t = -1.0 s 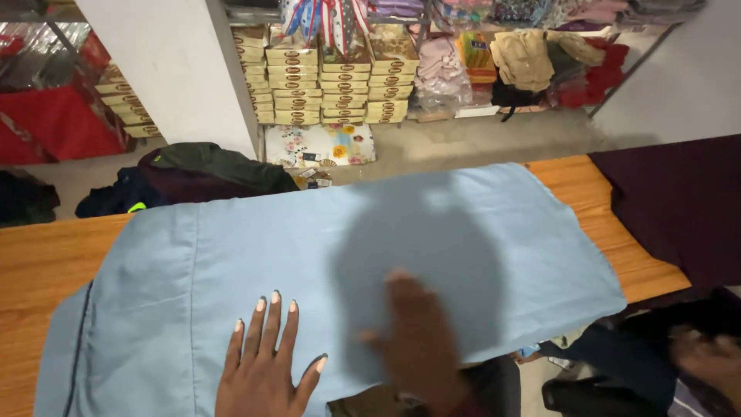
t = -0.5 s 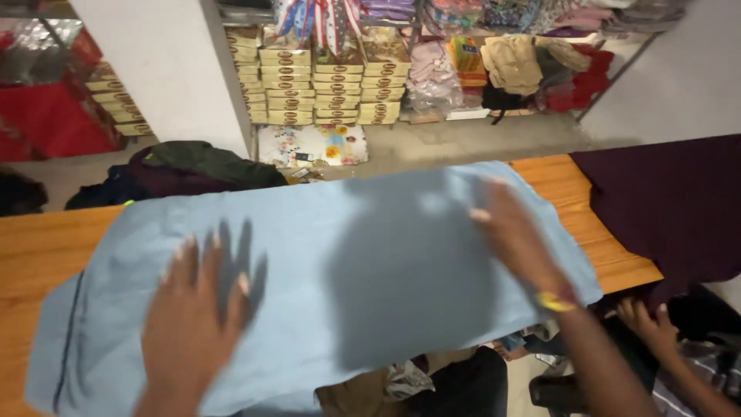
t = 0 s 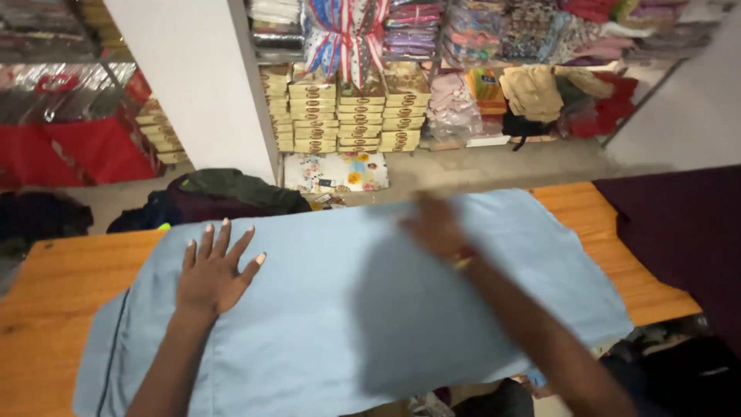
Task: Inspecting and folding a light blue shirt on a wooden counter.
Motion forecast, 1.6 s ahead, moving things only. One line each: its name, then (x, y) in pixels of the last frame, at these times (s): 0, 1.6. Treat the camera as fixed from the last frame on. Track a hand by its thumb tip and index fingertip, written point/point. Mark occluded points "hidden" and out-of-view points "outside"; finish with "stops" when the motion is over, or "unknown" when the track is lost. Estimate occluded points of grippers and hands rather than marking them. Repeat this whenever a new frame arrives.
left hand: (259, 259)/(247, 224) (229, 251)/(208, 227)
right hand: (399, 219)/(410, 202) (553, 284)/(575, 254)

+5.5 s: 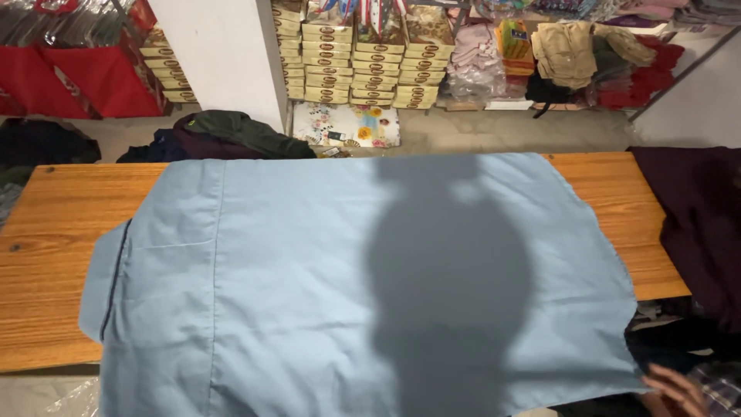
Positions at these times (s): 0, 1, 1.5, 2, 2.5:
light blue shirt: (353, 290) (366, 242) (344, 230) (359, 228) (363, 225)
left hand: (65, 383)/(60, 387) (176, 215)/(177, 215) (175, 272)/(165, 267) (159, 259)/(175, 264) (174, 268)/(174, 260)
right hand: (690, 377)/(683, 370) (582, 210)/(591, 199) (655, 135)/(656, 133) (668, 143)/(671, 139) (326, 175)/(331, 134)

